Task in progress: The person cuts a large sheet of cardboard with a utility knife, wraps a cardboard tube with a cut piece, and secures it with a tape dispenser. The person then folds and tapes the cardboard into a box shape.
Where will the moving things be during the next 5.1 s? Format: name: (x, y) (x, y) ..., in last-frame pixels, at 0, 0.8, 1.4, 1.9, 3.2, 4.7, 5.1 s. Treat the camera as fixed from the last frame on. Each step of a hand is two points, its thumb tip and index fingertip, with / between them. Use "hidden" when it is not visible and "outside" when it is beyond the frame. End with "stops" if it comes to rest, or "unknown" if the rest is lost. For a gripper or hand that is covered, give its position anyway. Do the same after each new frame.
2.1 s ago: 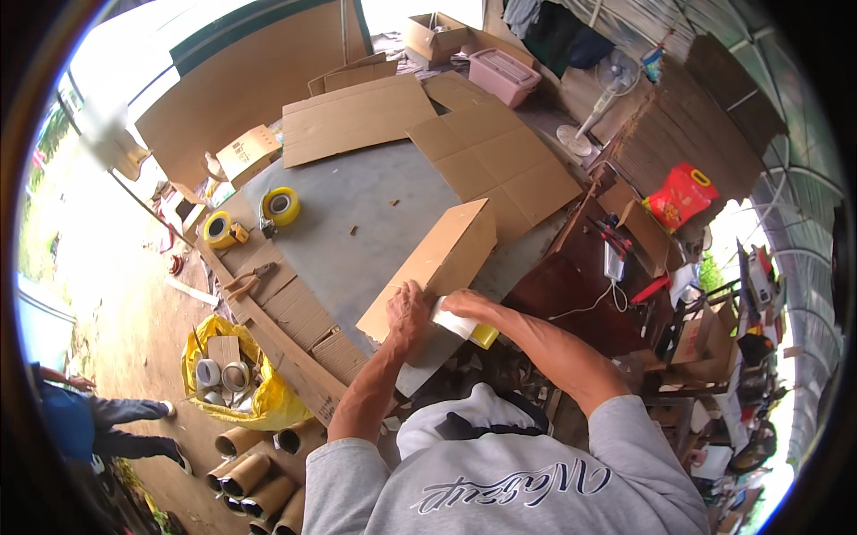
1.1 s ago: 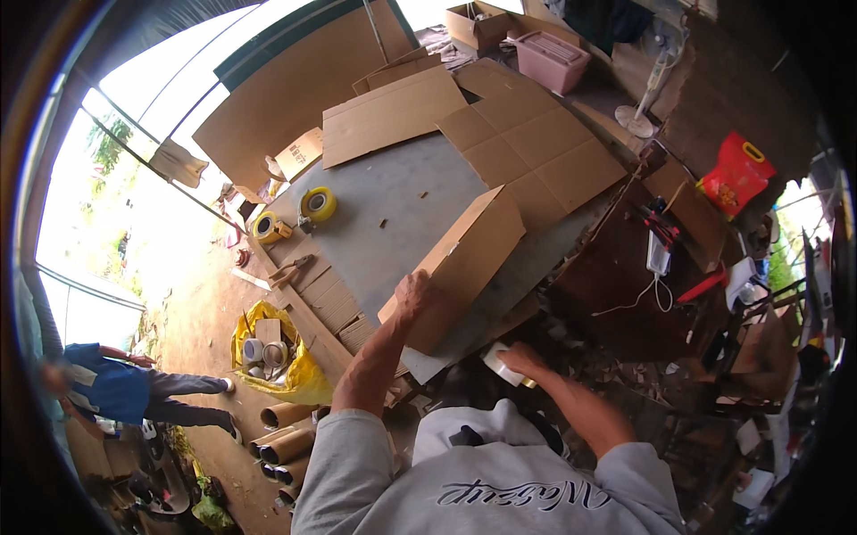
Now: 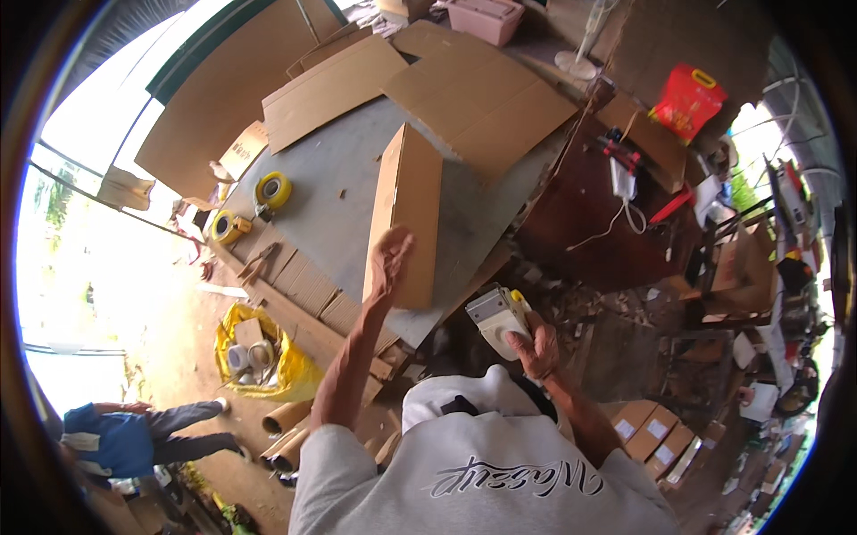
white tape dispenser with yellow roll: (499, 321) (438, 363) (391, 344) (396, 336) (495, 299) (474, 334) (466, 337)
left hand: (416, 241)/(408, 228) (423, 351)/(423, 352) (359, 291)/(359, 293) (380, 278)/(370, 268) (400, 300)/(385, 249) (362, 268)/(356, 271) (400, 307)/(376, 294)
right hand: (508, 334)/(516, 317) (459, 375)/(455, 365) (396, 364)/(401, 350) (397, 357)/(404, 345) (476, 320)/(488, 295) (472, 322)/(484, 335) (464, 346)/(479, 336)

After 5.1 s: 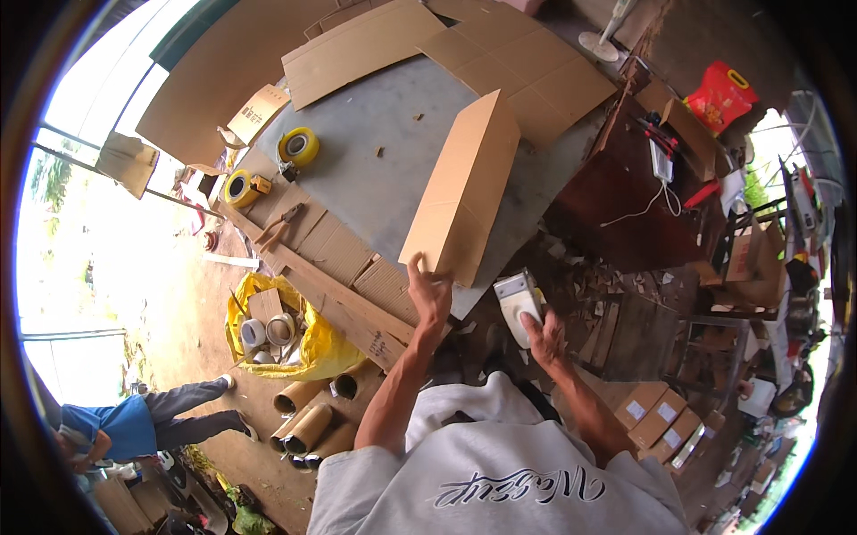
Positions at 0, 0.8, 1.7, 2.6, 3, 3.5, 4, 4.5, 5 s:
white tape dispenser with yellow roll: (521, 308) (463, 343) (438, 309) (446, 314) (514, 326) (514, 275) (515, 277) (546, 268) (518, 321)
left hand: (450, 275)/(423, 260) (440, 319)/(447, 319) (412, 242)/(411, 245) (460, 269)/(447, 215) (451, 267)/(443, 215) (454, 267)/(464, 228) (464, 282)/(475, 248) (467, 277)/(477, 248) (422, 247)/(431, 254)
right hand: (522, 318)/(532, 308) (462, 360)/(481, 347) (426, 322)/(448, 320) (424, 326)/(444, 322) (491, 346)/(508, 324) (497, 289)/(512, 267) (496, 291)/(510, 275) (521, 267)/(521, 270) (518, 312)/(531, 325)

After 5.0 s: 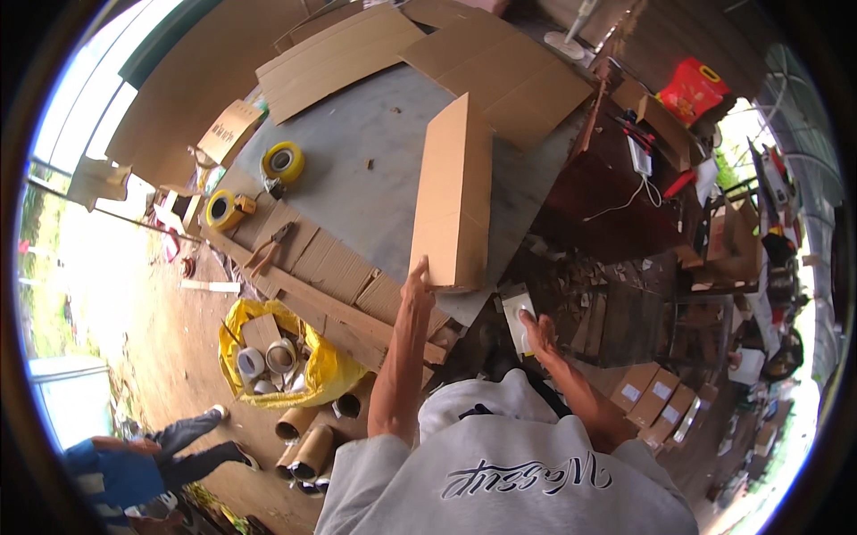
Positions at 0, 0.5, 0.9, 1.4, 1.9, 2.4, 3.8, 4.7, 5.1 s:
long folded cardboard box: (454, 194) (458, 199) (478, 209) (472, 212) (472, 212) (478, 209) (485, 201) (488, 206) (476, 201)
white tape dispenser with yellow roll: (520, 321) (532, 317) (532, 324) (481, 346) (458, 334) (461, 329) (522, 293) (525, 303) (515, 296)
left hand: (419, 257)/(428, 263) (431, 255)/(410, 260) (465, 301)/(454, 292) (456, 320)/(459, 326) (414, 257)/(416, 261) (431, 247)/(410, 229) (466, 286)/(460, 231) (477, 273)/(471, 228) (475, 272)/(462, 225)
right hand: (520, 312)/(532, 324) (537, 319)/(538, 320) (534, 343)/(545, 329) (483, 359)/(496, 346) (452, 348)/(472, 342) (450, 343)/(471, 339) (501, 309)/(518, 285) (495, 302)/(496, 308) (492, 300)/(494, 303)

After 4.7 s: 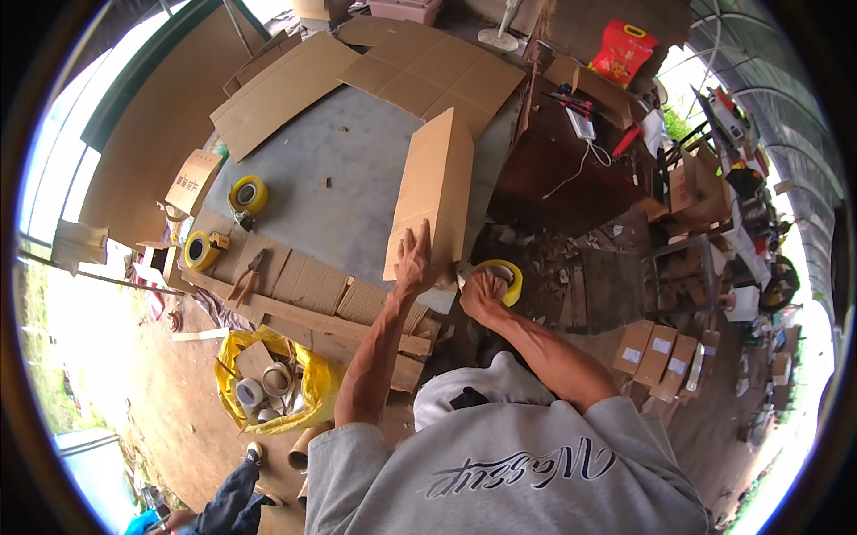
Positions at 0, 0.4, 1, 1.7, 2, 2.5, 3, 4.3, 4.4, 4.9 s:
long folded cardboard box: (433, 197) (420, 195) (423, 197) (405, 198) (397, 199) (408, 199) (408, 199) (398, 197) (395, 197) (428, 195)
white tape dispenser with yellow roll: (493, 281) (482, 276) (505, 292) (569, 303) (551, 275) (514, 279) (489, 297) (427, 287) (422, 290) (445, 291)
left hand: (438, 263)/(421, 221) (435, 261)/(412, 221) (441, 296)/(443, 273) (357, 256)/(362, 253) (372, 260)/(361, 257) (442, 271)/(440, 266) (452, 281)/(457, 285) (351, 266)/(342, 266) (345, 267)/(330, 264) (409, 255)/(389, 245)
right hand: (464, 287)/(466, 293) (461, 286)/(463, 288) (502, 295)/(514, 289) (572, 302)/(579, 304) (556, 277)/(561, 275) (530, 285)/(519, 273) (504, 298)/(493, 288) (427, 280)/(431, 284) (425, 286)/(429, 283) (439, 286)/(438, 285)

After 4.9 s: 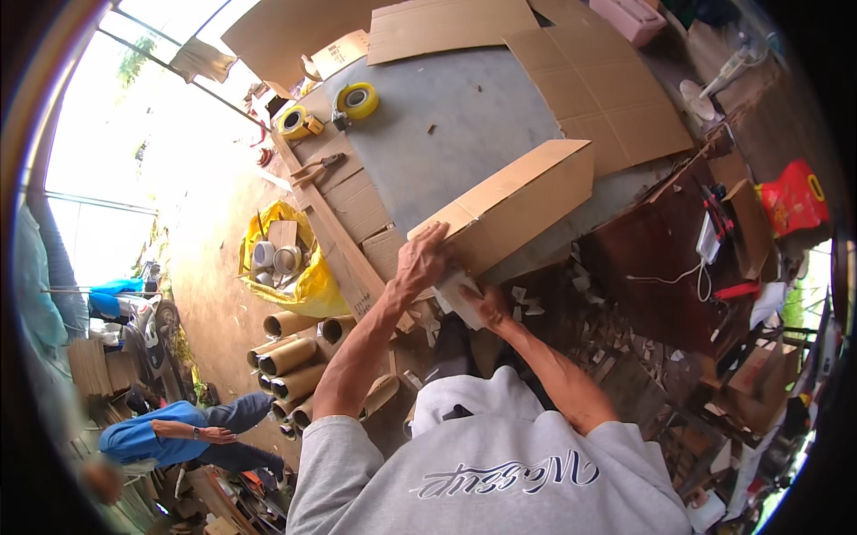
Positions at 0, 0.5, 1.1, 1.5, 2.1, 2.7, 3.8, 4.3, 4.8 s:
long folded cardboard box: (506, 207) (515, 217) (511, 212) (491, 190) (505, 187) (518, 198) (462, 151) (521, 198) (522, 206)
white tape dispenser with yellow roll: (463, 298) (490, 340) (493, 338) (470, 312) (459, 269) (492, 315) (438, 256) (473, 289) (502, 334)
left hand: (450, 247)/(442, 225) (454, 245)/(446, 228) (443, 225)/(441, 216) (417, 189)/(414, 202) (460, 195)/(452, 181) (480, 221)/(470, 194) (405, 148)/(401, 163) (476, 225)/(471, 209) (471, 221)/(459, 210)
right hand: (460, 291)/(464, 288) (495, 342)/(498, 340) (496, 338)/(500, 340) (474, 312)/(483, 320) (456, 267)/(464, 264) (495, 313)/(498, 302) (437, 256)/(448, 252) (473, 292)/(481, 285) (507, 336)/(512, 332)

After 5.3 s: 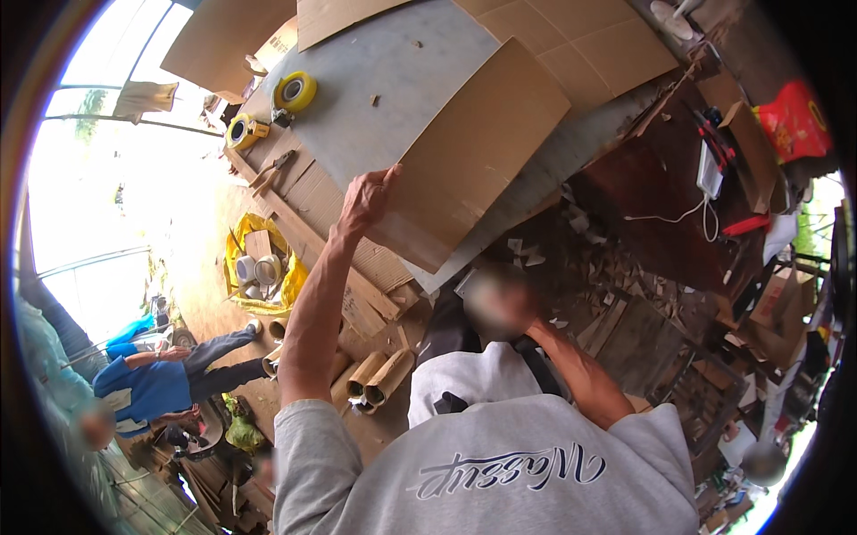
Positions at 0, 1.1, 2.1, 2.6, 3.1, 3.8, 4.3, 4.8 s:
white tape dispenser with yellow roll: (482, 294) (449, 264) (478, 266) (495, 263) (514, 220) (500, 224) (492, 227) (493, 228)
left hand: (397, 166)/(394, 180) (408, 224)/(401, 193) (434, 232)/(417, 187) (443, 226)/(427, 192) (411, 220)/(406, 178) (473, 195)/(473, 199) (451, 140)/(449, 140) (465, 157)/(460, 155)
right hand: (487, 297)/(500, 295) (455, 266)/(461, 258) (462, 256)/(467, 252) (461, 254)/(471, 248) (511, 220)/(531, 223) (505, 240)/(512, 216) (494, 228)/(503, 236) (495, 226)/(501, 233)

